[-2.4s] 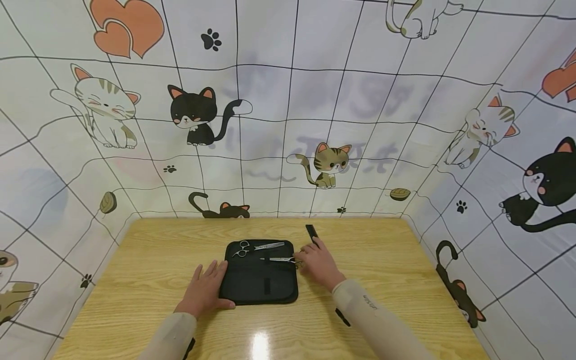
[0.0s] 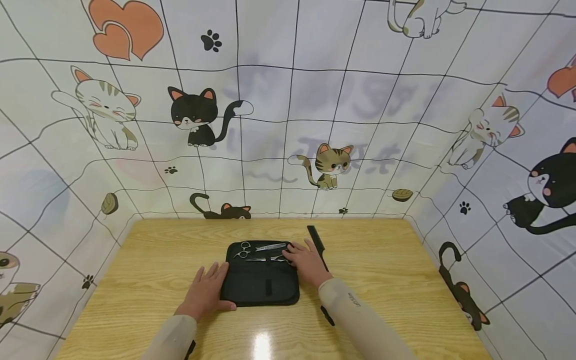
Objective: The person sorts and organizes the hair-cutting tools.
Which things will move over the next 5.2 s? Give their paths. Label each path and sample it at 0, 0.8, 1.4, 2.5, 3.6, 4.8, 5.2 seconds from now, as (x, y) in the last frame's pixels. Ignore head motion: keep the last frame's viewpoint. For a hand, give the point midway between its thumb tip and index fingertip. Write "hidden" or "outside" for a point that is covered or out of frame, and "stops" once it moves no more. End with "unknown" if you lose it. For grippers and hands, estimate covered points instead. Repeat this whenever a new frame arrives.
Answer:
right hand: (292, 258) (286, 259) (284, 259) (279, 260) (291, 258) (330, 267) (331, 264)

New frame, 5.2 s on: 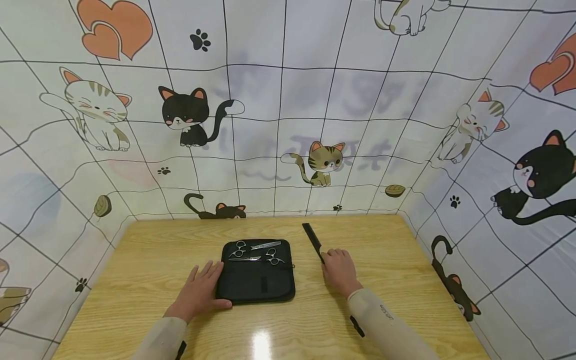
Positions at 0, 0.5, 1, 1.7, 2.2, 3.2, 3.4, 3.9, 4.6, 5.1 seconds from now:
black tail comb: (317, 247) (321, 245) (319, 244) (321, 245) (317, 244) (289, 247) (282, 250) (268, 258) (261, 262) (260, 263)
right hand: (326, 261) (332, 259) (332, 260) (337, 256) (332, 248) (305, 247) (298, 250) (285, 257) (279, 262) (278, 263)

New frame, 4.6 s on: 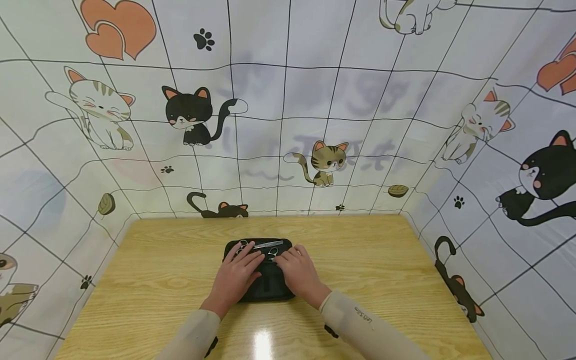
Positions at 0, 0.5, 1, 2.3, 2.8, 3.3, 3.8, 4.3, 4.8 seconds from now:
black tail comb: (264, 261) (263, 262) (260, 264) (230, 280) (231, 280) (233, 281) (237, 281) (240, 281) (242, 282)
left hand: (265, 265) (266, 265) (263, 268) (230, 277) (230, 281) (234, 282) (237, 283) (240, 284) (242, 285)
right hand: (281, 261) (280, 262) (282, 263) (293, 274) (293, 278) unknown

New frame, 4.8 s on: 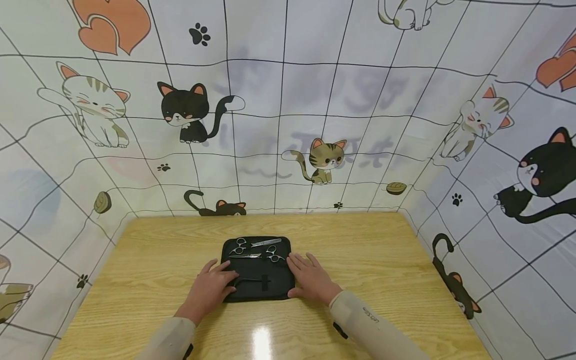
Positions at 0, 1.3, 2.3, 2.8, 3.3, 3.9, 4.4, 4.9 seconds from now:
black tail comb: (240, 280) (250, 282) (259, 282) (259, 282) (257, 282) stops
left hand: (240, 283) (249, 283) (261, 284) (260, 284) (258, 284) (245, 283) (234, 277) (226, 274)

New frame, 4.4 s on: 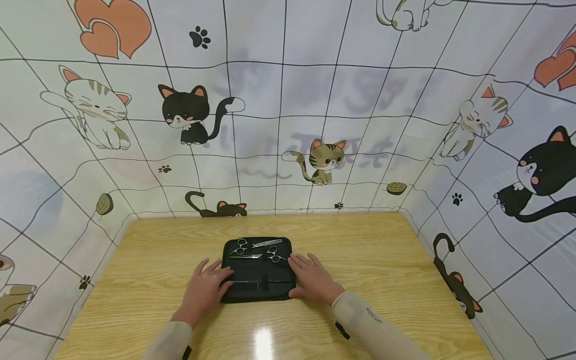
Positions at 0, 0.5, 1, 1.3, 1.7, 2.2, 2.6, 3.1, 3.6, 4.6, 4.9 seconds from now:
left hand: (235, 278) (227, 275) (223, 273) (221, 269) (222, 263) (223, 257) (226, 257) (226, 258) (226, 259) (226, 252) (227, 250)

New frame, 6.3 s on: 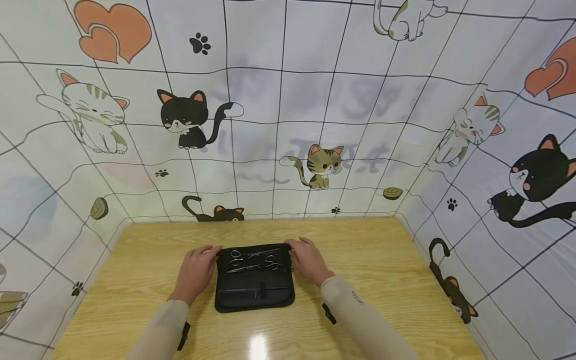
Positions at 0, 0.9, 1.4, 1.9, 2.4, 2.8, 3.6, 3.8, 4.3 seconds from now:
black zip tool case: (255, 277) (255, 286) stops
left hand: (223, 253) (226, 268) (227, 275) (227, 283) (227, 290) (226, 293) (259, 288) (269, 288) (275, 289)
right hand: (290, 248) (288, 262) (288, 268) (287, 275) (286, 280) (286, 284) (286, 285) (287, 285) (299, 270)

